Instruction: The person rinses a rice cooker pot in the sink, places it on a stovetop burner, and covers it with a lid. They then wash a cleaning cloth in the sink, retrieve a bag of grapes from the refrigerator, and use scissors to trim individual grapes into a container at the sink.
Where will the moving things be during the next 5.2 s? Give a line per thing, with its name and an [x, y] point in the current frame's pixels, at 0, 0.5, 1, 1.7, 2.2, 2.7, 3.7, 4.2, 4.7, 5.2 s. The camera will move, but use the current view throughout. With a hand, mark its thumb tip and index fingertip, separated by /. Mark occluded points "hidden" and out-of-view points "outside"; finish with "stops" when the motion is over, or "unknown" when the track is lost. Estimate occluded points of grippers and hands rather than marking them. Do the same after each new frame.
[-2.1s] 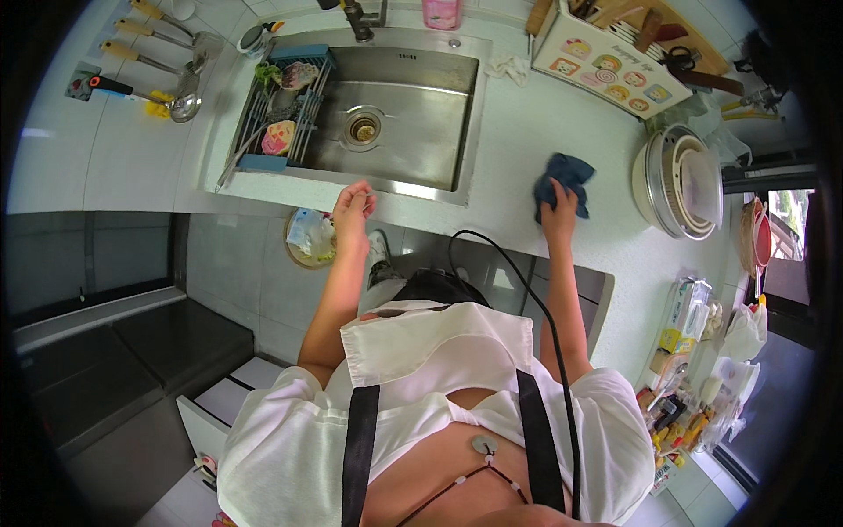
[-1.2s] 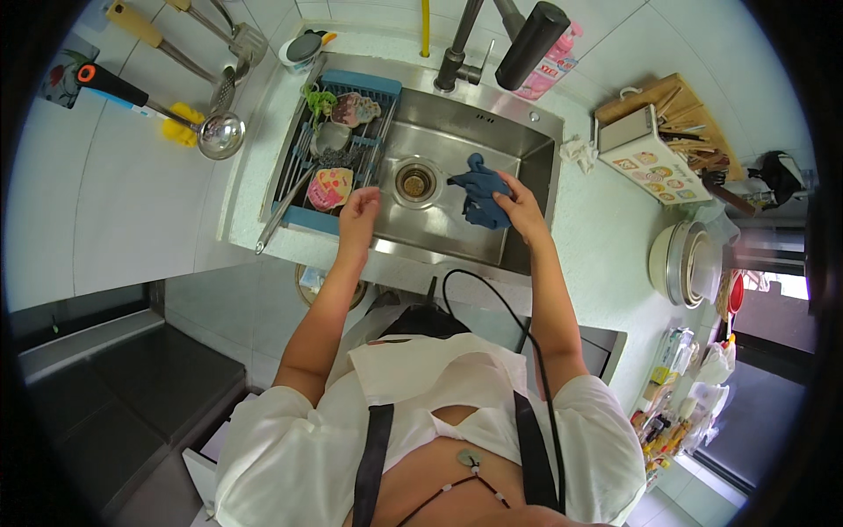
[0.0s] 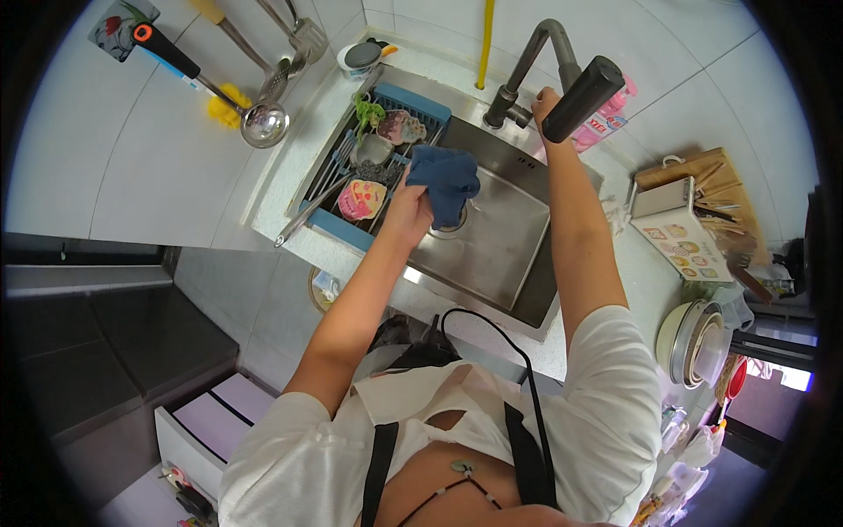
blue cleaning cloth: [444, 182] [450, 171] [455, 162] [526, 180] [486, 188] [510, 170] [526, 167] [519, 161] [527, 175] [521, 169]
left hand: [432, 175]/[432, 155] [436, 172]/[434, 145] [451, 163]/[449, 135] [529, 158]/[540, 153] [527, 151]/[521, 149] [528, 130]/[537, 123] [499, 132]/[507, 137] [514, 128]/[522, 140] [504, 159]/[499, 153] [467, 115]/[461, 134]
right hand: [536, 102]/[541, 98] [534, 127]/[540, 121] [514, 142]/[505, 145] [562, 229]/[556, 228] [529, 219]/[526, 213] [523, 176]/[502, 177] [555, 159]/[556, 153] [520, 149]/[530, 149] [567, 162]/[563, 156] [592, 175]/[589, 171]

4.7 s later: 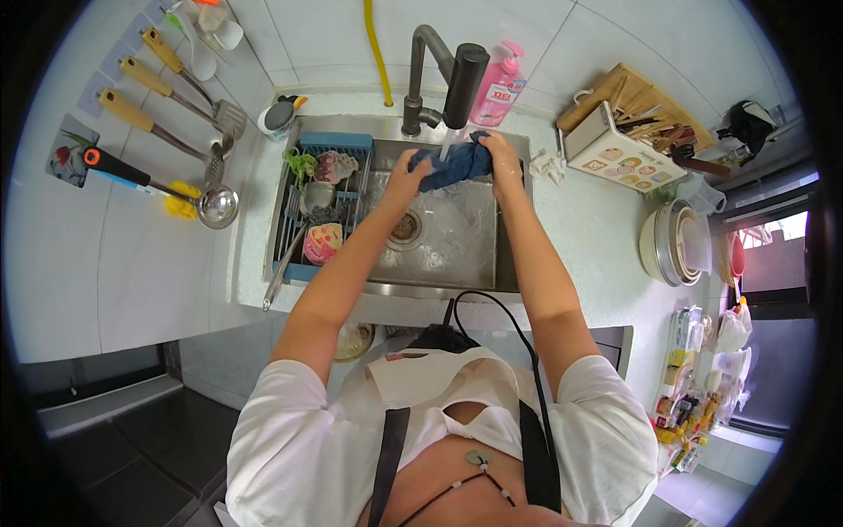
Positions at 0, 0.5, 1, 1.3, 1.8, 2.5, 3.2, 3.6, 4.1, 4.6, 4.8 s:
blue cleaning cloth: [453, 165] [446, 162] [442, 164] [439, 165] [448, 162] [443, 162] [446, 159] [450, 171] [436, 180] [428, 181] [438, 179]
left hand: [428, 159]/[423, 156] [383, 135]/[385, 152] [410, 114]/[436, 124] [421, 111]/[442, 118] [412, 148]/[428, 155] [428, 136]/[448, 137] [405, 153]/[408, 151] [390, 140]/[387, 137] [449, 150]/[453, 145] [436, 149]/[442, 133] [419, 169]/[432, 145]
right hand: [483, 138]/[478, 135] [510, 140]/[507, 138] [477, 174]/[479, 154] [445, 178]/[444, 161] [456, 151]/[458, 137] [435, 155]/[452, 149] [482, 130]/[476, 135] [495, 151]/[495, 148] [469, 178]/[466, 164] [448, 160]/[445, 152] [478, 154]/[478, 142]

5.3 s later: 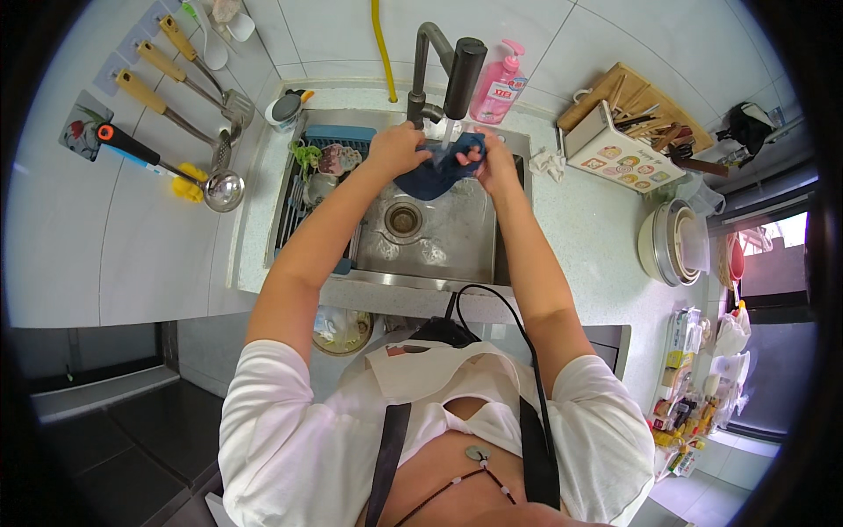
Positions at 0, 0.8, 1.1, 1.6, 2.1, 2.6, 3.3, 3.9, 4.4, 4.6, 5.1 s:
blue cleaning cloth: [440, 169] [439, 157] [434, 170] [431, 166] [436, 157] [447, 168] [454, 166] [436, 168] [405, 184] [412, 180] [426, 163]
left hand: [425, 153]/[418, 145] [376, 151]/[384, 139] [389, 171]/[401, 158] [374, 137]/[376, 141] [422, 122]/[422, 116] [429, 119]/[431, 115] [410, 139]/[425, 144] [422, 123]/[426, 129] [408, 148]/[409, 159] [420, 149]/[417, 155] [404, 142]/[410, 141]
right hand: [481, 131]/[476, 130] [489, 139]/[480, 121] [481, 135]/[470, 118] [496, 139]/[487, 129] [471, 151]/[476, 122] [457, 137]/[461, 139] [490, 143]/[487, 149] [458, 160]/[442, 163] [477, 141]/[470, 144] [446, 179]/[442, 176] [463, 163]/[454, 155]

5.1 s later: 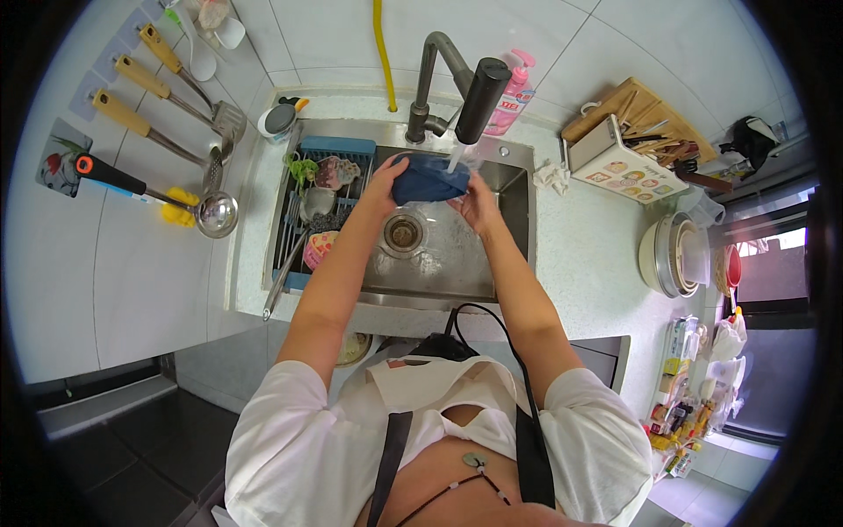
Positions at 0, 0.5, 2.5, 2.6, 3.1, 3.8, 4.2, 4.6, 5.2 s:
blue cleaning cloth: [429, 178] [446, 177] [439, 191] [439, 191] [450, 175] [445, 174] [452, 186] [456, 178] [458, 171]
left hand: [407, 157]/[413, 154] [413, 153]/[436, 152] [398, 146]/[406, 153] [396, 149]/[401, 158] [421, 166]/[439, 167] [420, 149]/[439, 150] [437, 161]/[448, 161] [423, 175]/[444, 174] [440, 141]/[456, 149]
right hand: [468, 179]/[458, 169] [474, 156]/[470, 152] [455, 207]/[461, 180] [456, 204]/[461, 179] [465, 162]/[463, 152] [446, 177]/[462, 158] [464, 155]/[463, 159] [487, 150]/[484, 146] [455, 169]/[466, 157]

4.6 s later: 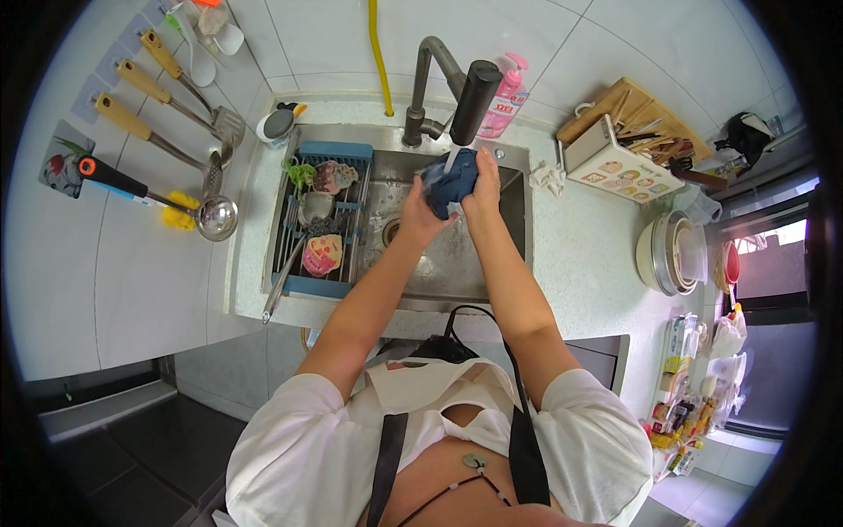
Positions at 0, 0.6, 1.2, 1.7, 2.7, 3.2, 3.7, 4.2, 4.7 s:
blue cleaning cloth: [449, 180] [451, 174] [440, 179] [434, 191] [443, 186] [441, 187] [447, 185] [450, 172] [446, 186]
left hand: [417, 179]/[437, 177] [433, 145]/[448, 152] [413, 151]/[424, 155] [416, 173]/[431, 182] [421, 175]/[431, 172] [425, 159]/[433, 164] [433, 156]/[436, 160] [431, 152]/[437, 153] [429, 157]/[433, 160]
right hand: [479, 152]/[476, 148] [447, 171]/[458, 160] [454, 155]/[458, 157] [452, 198]/[444, 191] [454, 166]/[454, 153] [432, 193]/[450, 165] [453, 156]/[455, 156] [446, 170]/[457, 158] [455, 159]/[456, 159]

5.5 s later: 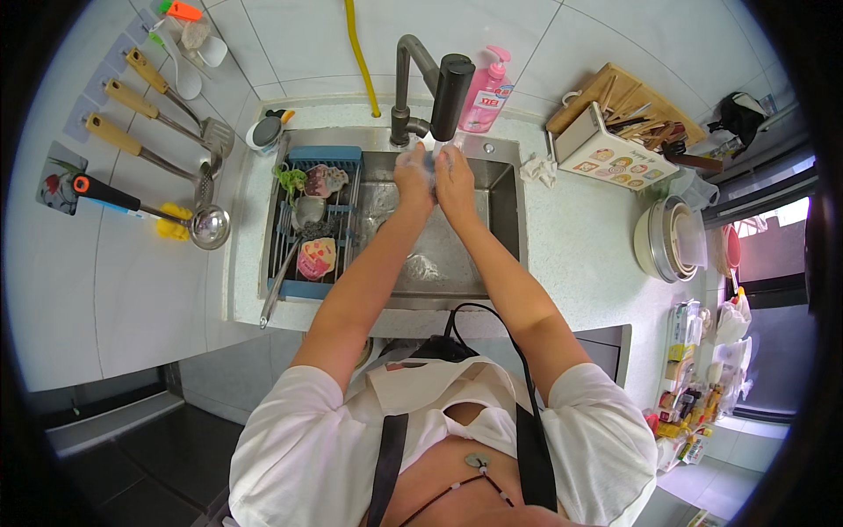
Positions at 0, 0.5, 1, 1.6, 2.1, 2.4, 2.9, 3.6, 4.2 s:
blue cleaning cloth: [433, 166] [437, 181] [439, 176] [434, 177] [424, 169] [419, 169] [434, 189] [439, 211] [404, 227]
left hand: [418, 146]/[423, 151] [418, 144]/[419, 156] [427, 149]/[436, 155] [418, 146]/[419, 156] [408, 147]/[411, 146] [402, 135]/[410, 146] [419, 151]/[426, 165] [428, 173]/[427, 186] [376, 200]/[386, 210]
right hand: [438, 158]/[441, 154] [439, 155]/[431, 156] [431, 184]/[445, 160] [442, 156]/[437, 161] [424, 167]/[437, 153] [434, 155]/[433, 155] [444, 168]/[435, 170] [435, 186]/[429, 196] [431, 119]/[432, 107]

